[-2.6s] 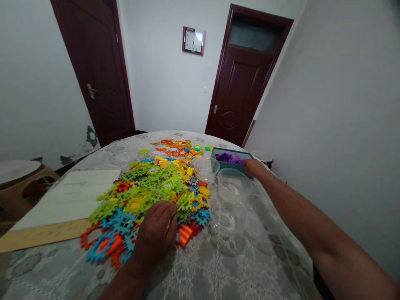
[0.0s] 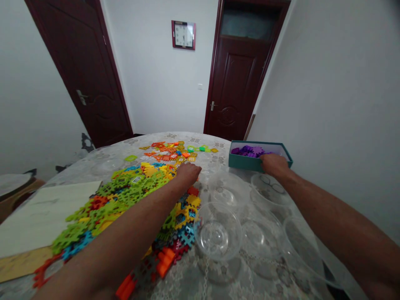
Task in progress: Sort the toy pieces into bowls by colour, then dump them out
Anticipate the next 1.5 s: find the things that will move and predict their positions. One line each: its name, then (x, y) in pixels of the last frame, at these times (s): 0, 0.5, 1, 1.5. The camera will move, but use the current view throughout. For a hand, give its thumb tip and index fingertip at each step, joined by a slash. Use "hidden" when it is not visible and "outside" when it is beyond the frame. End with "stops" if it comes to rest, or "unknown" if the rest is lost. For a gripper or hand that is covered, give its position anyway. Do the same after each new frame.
teal cardboard box: (259, 157) (258, 146) (251, 147) (137, 220)
bunch of purple toy pieces: (251, 152) (250, 140) (240, 141) hidden
left hand: (195, 173)/(197, 175) (202, 175)/(197, 172) (190, 173)/(191, 169) (66, 246)/(84, 227)
right hand: (265, 163)/(262, 163) (268, 157)/(268, 154) (262, 159)/(263, 158) (151, 229)/(156, 219)

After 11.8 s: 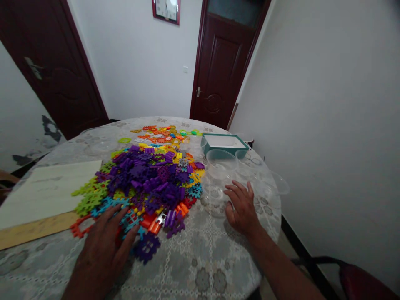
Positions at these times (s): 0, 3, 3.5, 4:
bunch of purple toy pieces: (149, 177) (149, 177) (157, 173) (156, 175)
pile of multicoloured toy gears: (138, 204) (138, 204) (150, 195) (151, 191)
right hand: (231, 203)/(224, 195) (171, 228)/(160, 220) (170, 226)/(161, 216) (171, 226)/(162, 215)

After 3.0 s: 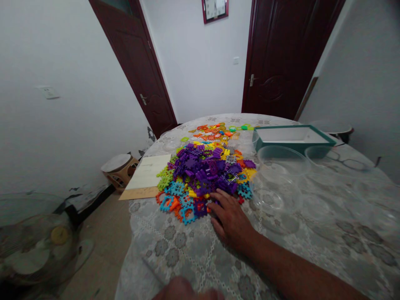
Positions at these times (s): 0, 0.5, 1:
pile of multicoloured toy gears: (197, 188) (199, 184) (200, 181)

